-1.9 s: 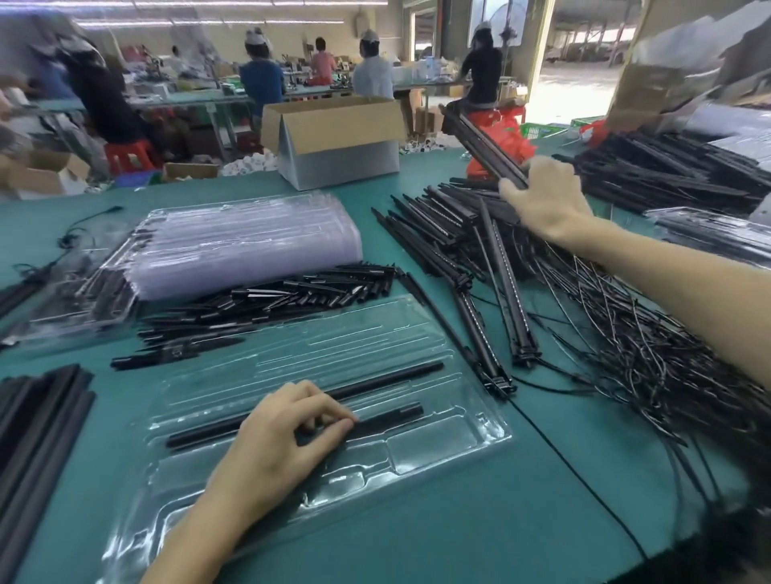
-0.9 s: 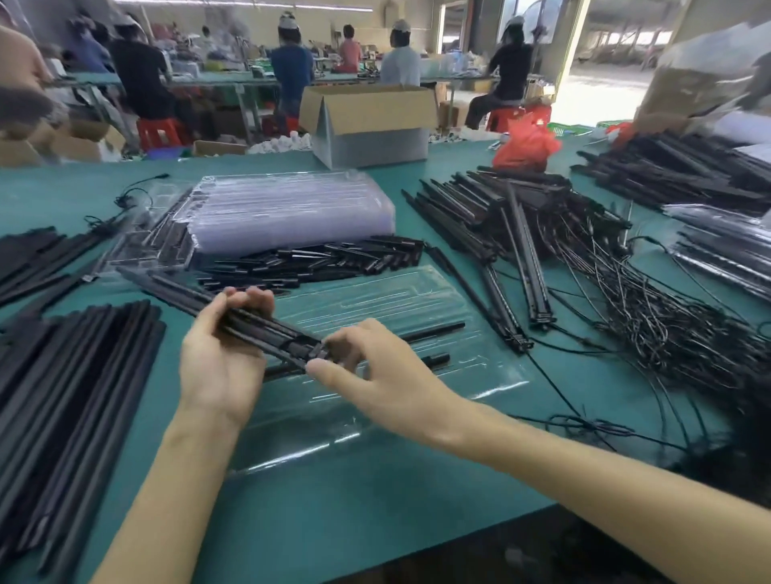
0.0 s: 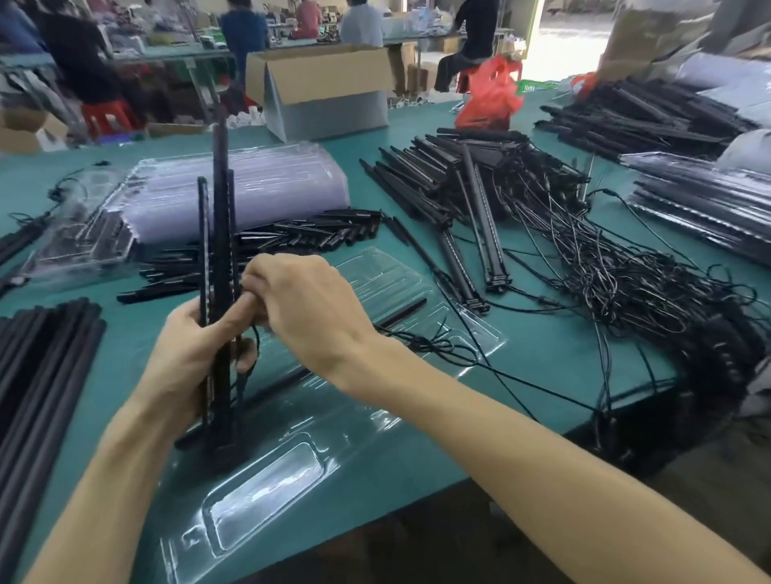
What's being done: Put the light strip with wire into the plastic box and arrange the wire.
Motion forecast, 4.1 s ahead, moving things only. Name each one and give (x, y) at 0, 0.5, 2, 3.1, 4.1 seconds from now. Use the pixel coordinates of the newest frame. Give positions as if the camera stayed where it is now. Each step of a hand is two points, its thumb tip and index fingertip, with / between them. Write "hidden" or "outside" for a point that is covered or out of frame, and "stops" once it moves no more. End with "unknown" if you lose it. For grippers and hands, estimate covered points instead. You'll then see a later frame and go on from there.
black folding LED light strip with USB wire: (219, 307) (195, 300) (322, 310) (308, 303) (282, 278)
left hand: (253, 291)/(255, 308) (223, 274)/(225, 296) (351, 258)/(361, 273) (332, 254)/(340, 266) (295, 217)/(301, 235)
right hand: (252, 276)/(256, 288) (374, 345)/(386, 360) (380, 296)/(380, 276) (537, 311)/(535, 293) (514, 379)/(522, 368)

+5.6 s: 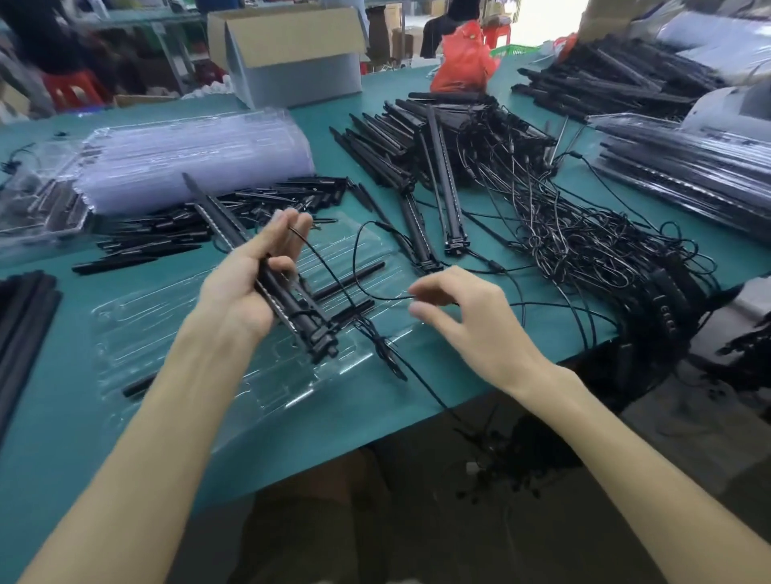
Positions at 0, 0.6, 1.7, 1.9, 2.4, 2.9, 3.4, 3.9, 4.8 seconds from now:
black folding LED light strip with USB wire: (265, 275) (220, 278) (181, 327) (183, 324) (160, 304) (89, 284) (95, 301) (127, 324) (183, 317)
left hand: (292, 222)/(293, 220) (264, 236)/(272, 237) (221, 286)/(219, 293) (221, 285)/(218, 291) (193, 274)/(219, 281) (93, 241)/(122, 208) (111, 247)/(127, 230) (150, 287)/(159, 259) (170, 256)/(227, 264)
right hand: (413, 307)/(412, 293) (364, 294)/(357, 305) (356, 281)/(354, 263) (392, 244)/(390, 231) (185, 282)/(192, 270) (166, 329)/(180, 262) (218, 280)/(207, 267) (294, 249)/(286, 239) (238, 259)/(244, 294)

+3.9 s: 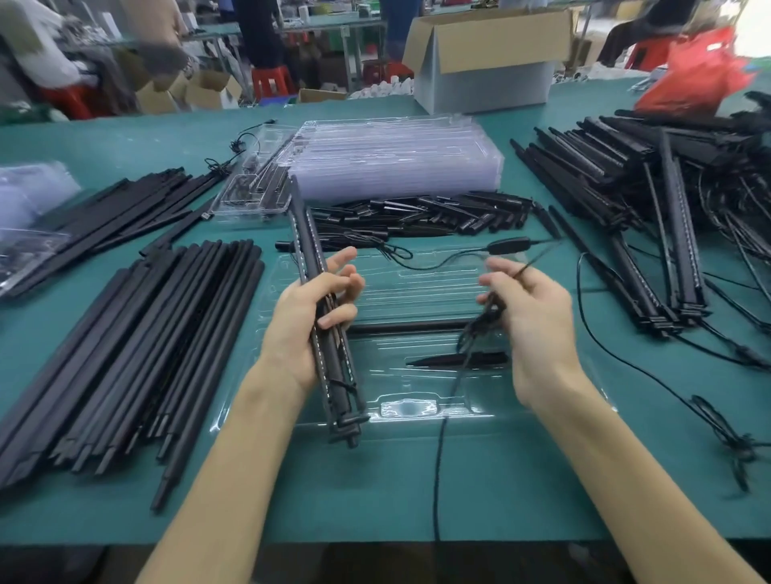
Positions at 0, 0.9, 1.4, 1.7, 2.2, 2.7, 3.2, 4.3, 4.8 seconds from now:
black folding LED light strip with USB wire: (325, 315) (383, 327) (422, 341) (451, 323) (488, 313) (473, 303) (459, 302) (438, 281) (421, 287)
left hand: (354, 286)/(360, 258) (394, 267)/(430, 281) (421, 308)/(443, 298) (412, 307)/(416, 300) (446, 343)/(436, 324) (386, 286)/(389, 288) (260, 284)/(289, 296) (330, 284)/(352, 329) (312, 329)/(321, 295)
right hand: (494, 278)/(487, 264) (446, 280)/(442, 317) (445, 274)/(444, 318) (490, 262)/(484, 286) (564, 238)/(520, 257) (549, 241)/(515, 263) (522, 248)/(490, 270) (485, 259)/(451, 260) (508, 262)/(479, 241)

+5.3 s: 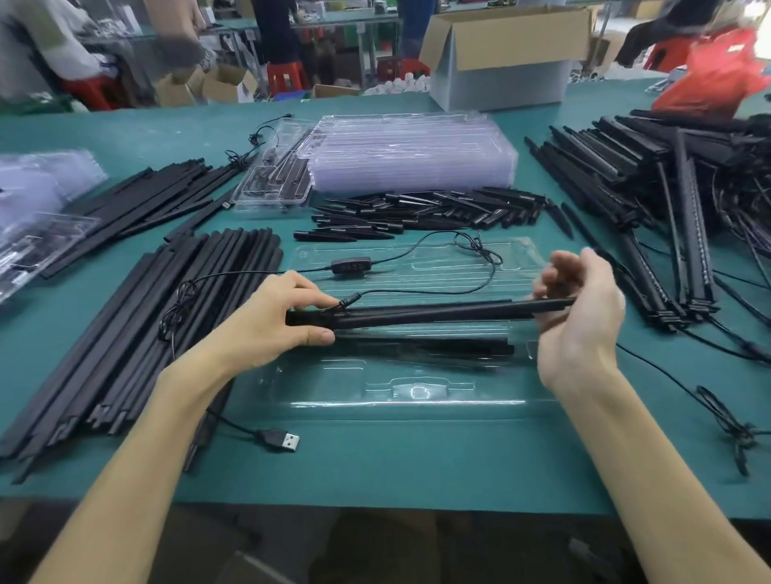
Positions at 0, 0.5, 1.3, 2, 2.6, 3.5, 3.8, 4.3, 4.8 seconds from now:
black folding LED light strip with USB wire: (428, 314) (424, 327) (422, 338) (421, 335) (420, 334) (424, 339) (425, 339) (423, 339) (419, 340)
left hand: (333, 340)/(340, 303) (353, 356)/(357, 316) (365, 340)/(362, 320) (385, 328)/(377, 316) (386, 301)/(401, 310) (392, 327)/(388, 327) (399, 339)/(384, 340) (428, 342)/(418, 336) (440, 339)/(438, 328)
right hand: (579, 252)/(551, 259) (598, 241)/(560, 254) (437, 332)/(450, 317) (434, 325)/(452, 315) (451, 305)/(457, 290) (478, 311)/(491, 324) (513, 352)/(531, 363) (523, 366)/(535, 373) (522, 361)/(542, 376)

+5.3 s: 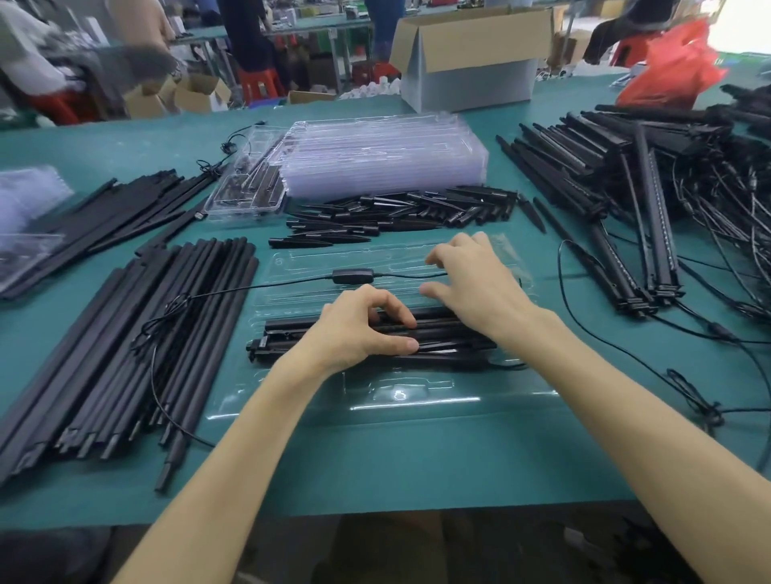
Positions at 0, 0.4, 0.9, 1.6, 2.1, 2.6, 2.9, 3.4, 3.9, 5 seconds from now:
left hand: (426, 347)/(417, 322) (425, 343)/(416, 324) (422, 341)/(415, 324) (355, 304)/(375, 285) (371, 285)/(375, 278) (388, 299)/(381, 285) (370, 352)/(370, 351) (383, 369)/(384, 362) (401, 392)/(397, 381) (457, 374)/(458, 368)
right hand: (419, 284)/(429, 260) (436, 283)/(441, 277) (495, 223)/(483, 232) (449, 392)/(450, 383) (469, 363)/(464, 356) (427, 338)/(427, 301) (422, 359)/(419, 342) (404, 392)/(401, 372) (408, 394)/(409, 383) (549, 340)/(548, 324)

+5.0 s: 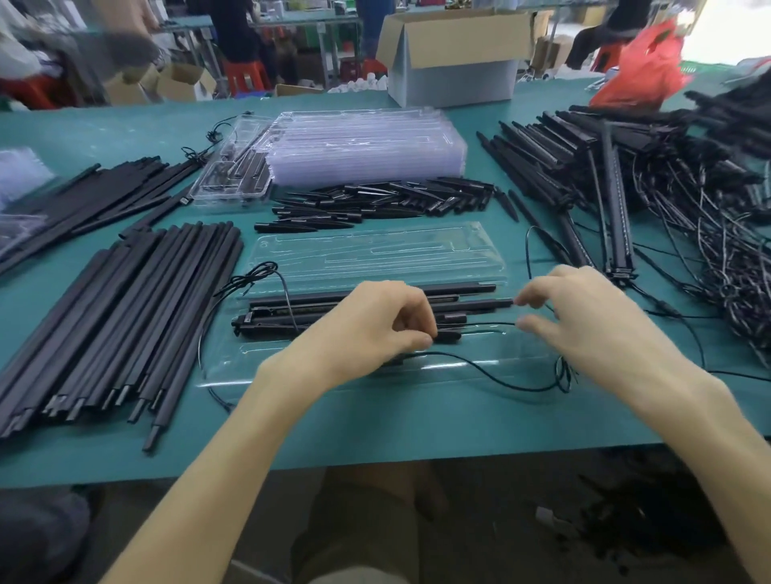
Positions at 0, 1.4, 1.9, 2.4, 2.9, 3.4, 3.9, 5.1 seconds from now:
left hand: (431, 342)/(432, 336) (474, 360)/(462, 355) (450, 327)/(445, 331) (436, 320)/(428, 325) (463, 351)/(448, 350) (469, 359)/(442, 332) (468, 351)/(467, 305) (464, 354)/(466, 320)
right hand: (516, 313)/(516, 300) (503, 262)/(504, 268) (511, 273)/(511, 281) (505, 299)/(507, 308) (495, 313)/(500, 317) (477, 329)/(487, 328) (489, 341)/(494, 340) (471, 317)/(459, 326)

